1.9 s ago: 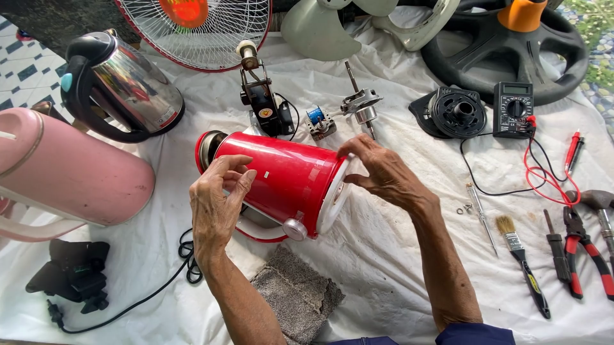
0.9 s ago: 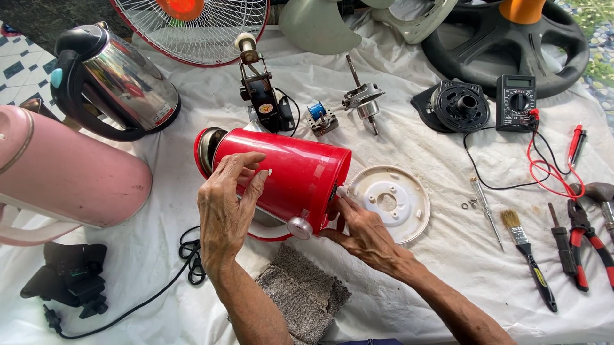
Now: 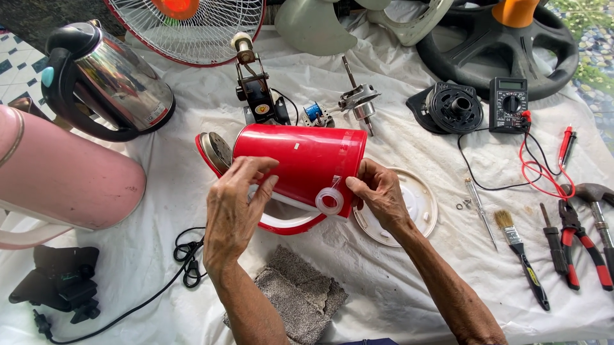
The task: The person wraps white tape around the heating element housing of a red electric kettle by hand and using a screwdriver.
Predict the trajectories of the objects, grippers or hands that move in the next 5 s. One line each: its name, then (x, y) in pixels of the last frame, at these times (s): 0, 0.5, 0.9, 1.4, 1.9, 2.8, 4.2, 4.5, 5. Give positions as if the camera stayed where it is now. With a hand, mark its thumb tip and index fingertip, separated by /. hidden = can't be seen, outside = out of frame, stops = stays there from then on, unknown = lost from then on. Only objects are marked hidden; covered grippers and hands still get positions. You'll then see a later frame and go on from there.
red electric kettle: (293, 168) (301, 154) (300, 160) (314, 169) (316, 169) (315, 172) (319, 164) (321, 163) (324, 163)
roll of white tape: (329, 200) (342, 168) (342, 166) (359, 173) (358, 170) (369, 132) (370, 107) stops
left hand: (276, 176)/(278, 166) (320, 222)/(308, 195) (317, 217)/(310, 200) (337, 227)/(320, 216) (334, 226)/(317, 216) (334, 228)/(321, 216) (350, 205)/(354, 168) (359, 203)/(366, 164) (360, 199)/(363, 169)
right hand: (345, 178)/(352, 186) (359, 144)/(362, 149) (356, 144)/(357, 144) (377, 156)/(377, 156) (351, 194)/(356, 173) (360, 141)/(369, 131) (358, 110)/(372, 104) stops

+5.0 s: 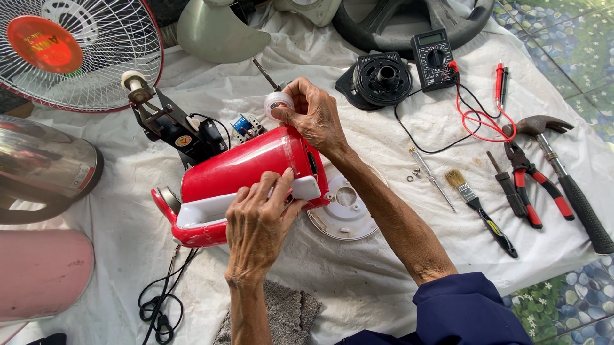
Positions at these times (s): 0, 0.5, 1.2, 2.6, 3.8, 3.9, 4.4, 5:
red electric kettle: (249, 179) (248, 179) (246, 181) (241, 182) (237, 189) (237, 190) (234, 193) (232, 193)
roll of white tape: (278, 105) (277, 104) (278, 107) (270, 107) (266, 112) (265, 119) (267, 168) (264, 130)
left hand: (300, 203)/(291, 174) (298, 210)/(276, 155) (300, 213)/(272, 153) (310, 199)/(272, 159) (303, 204)/(282, 180) (302, 204)/(282, 180) (304, 206)/(286, 184) (293, 206)/(280, 183)
right hand: (268, 110)/(282, 100) (268, 110)/(282, 100) (264, 122)/(279, 102) (273, 114)/(273, 108) (261, 137)/(262, 112) (261, 135)/(259, 112) (279, 152)/(253, 159) (259, 128)/(251, 128)

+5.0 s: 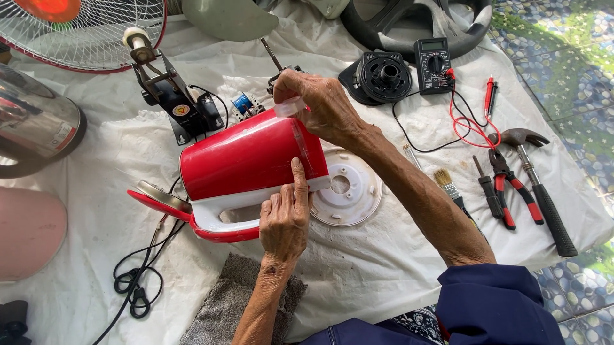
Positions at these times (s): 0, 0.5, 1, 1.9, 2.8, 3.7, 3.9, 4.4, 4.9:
red electric kettle: (250, 167) (254, 167) (255, 166) (262, 193) (251, 167) (256, 166) (254, 161) (252, 152) (243, 124)
roll of white tape: (290, 107) (294, 95) (291, 99) (319, 180) (327, 201) (334, 204) (326, 205) (323, 187) (321, 158)
left hand: (307, 186)/(299, 161) (315, 187)/(303, 161) (291, 195)/(265, 167) (210, 173)/(182, 164) (171, 197)/(158, 183) (168, 233)/(160, 216) (164, 206)/(156, 200) (298, 124)/(283, 100) (294, 78)/(284, 72)
right hand: (284, 106)/(279, 104) (285, 111)/(286, 94) (287, 112)/(292, 97) (317, 185)/(313, 170) (321, 193)/(320, 184) (335, 188)/(333, 190) (332, 192)/(326, 196) (329, 174)/(324, 177) (326, 149)/(322, 146)

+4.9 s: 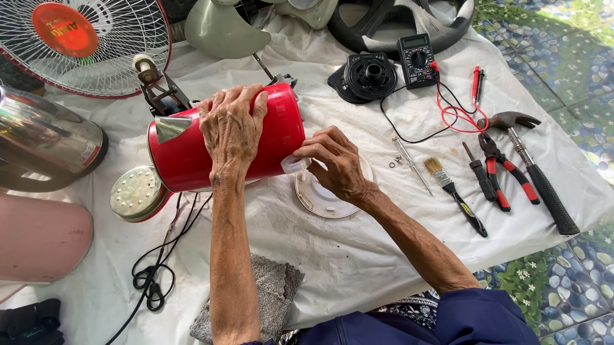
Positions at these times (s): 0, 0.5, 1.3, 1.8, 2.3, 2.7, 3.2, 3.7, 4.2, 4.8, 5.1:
red electric kettle: (226, 139) (237, 136) (234, 137) (230, 153) (228, 163) (229, 170) (234, 191) (247, 207) (254, 210) (247, 214) (245, 214)
roll of white tape: (296, 164) (298, 157) (299, 130) (285, 116) (286, 110) (285, 110) (286, 121) (288, 137) (280, 154) (270, 158) (273, 146)
left hand: (267, 95)/(260, 90) (283, 94)/(276, 91) (278, 99)/(273, 92) (267, 115)/(267, 107) (263, 127)/(264, 114) (267, 147)/(267, 129) (275, 186)/(275, 162) (287, 219)/(291, 193) (277, 220)/(281, 213) (264, 170)/(270, 167) (264, 176)/(270, 169)
right hand: (301, 155)/(295, 153) (296, 151)/(289, 143) (302, 116)/(286, 117) (292, 97)/(274, 100) (290, 88)/(281, 94) (286, 89)/(278, 95) (284, 108)/(279, 113) (284, 123)/(280, 129) (276, 138)/(267, 145) (263, 145)/(250, 149) (265, 134)/(264, 141)

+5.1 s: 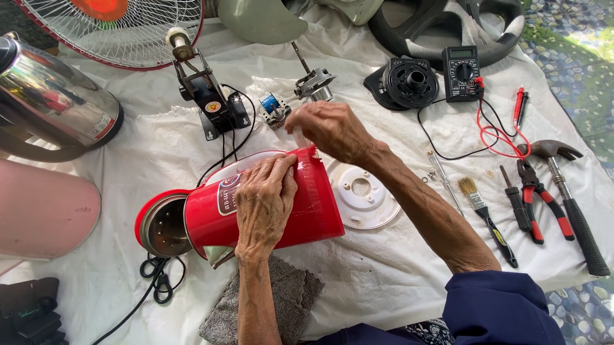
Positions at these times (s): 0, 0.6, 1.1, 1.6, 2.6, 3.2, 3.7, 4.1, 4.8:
red electric kettle: (264, 204) (262, 204) (264, 199) (268, 201) (271, 200) (270, 200) (266, 203) (270, 191) (264, 193)
roll of white tape: (299, 136) (297, 140) (302, 136) (301, 142) (303, 149) (306, 150) (305, 152) (295, 149) (297, 152)
left hand: (289, 167)/(295, 160) (290, 172)/(297, 163) (296, 171)/(289, 147) (301, 173)/(312, 156) (303, 174)/(313, 157) (304, 175)/(312, 162) (304, 176)/(312, 162) (302, 179)/(285, 154) (306, 178)/(280, 138)
right hand: (293, 123)/(291, 130) (286, 135)/(286, 133) (291, 129)/(293, 122) (293, 127)/(292, 124) (326, 149)/(323, 167) (329, 150)/(326, 143) (312, 157)/(310, 153) (301, 141)/(296, 136) (291, 149)/(289, 145)

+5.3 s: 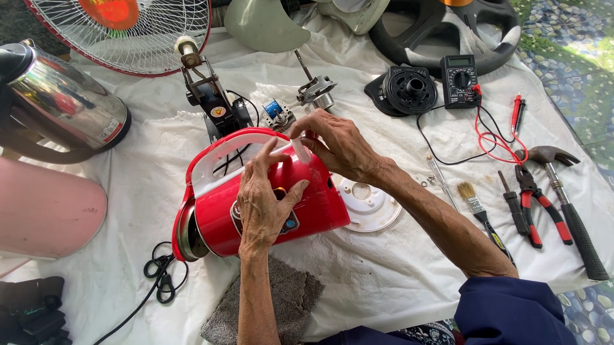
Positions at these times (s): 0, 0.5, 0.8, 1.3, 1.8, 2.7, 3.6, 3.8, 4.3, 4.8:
red electric kettle: (266, 196) (265, 201) (264, 200) (266, 199) (268, 200) (283, 225) (275, 215) stops
roll of white tape: (300, 150) (300, 148) (298, 135) (301, 132) (301, 136) (327, 175) (326, 178) (323, 179) (325, 174) (325, 169)
left hand: (308, 182)/(275, 139) (309, 183)/(300, 170) (309, 184)/(302, 172) (309, 184)/(303, 174) (308, 184)/(304, 180) (295, 191)/(309, 162) (298, 185)/(298, 157) (306, 155)/(294, 163) (292, 151)/(285, 170) (294, 157)/(288, 175)
right hand: (299, 140)/(292, 135) (295, 136)/(287, 140) (294, 122)/(287, 129) (297, 118)/(293, 125) (292, 126)/(289, 124) (317, 167)/(314, 163) (324, 166)/(312, 165) (320, 164)/(308, 168) (323, 160)/(314, 162) (323, 153)/(315, 161)

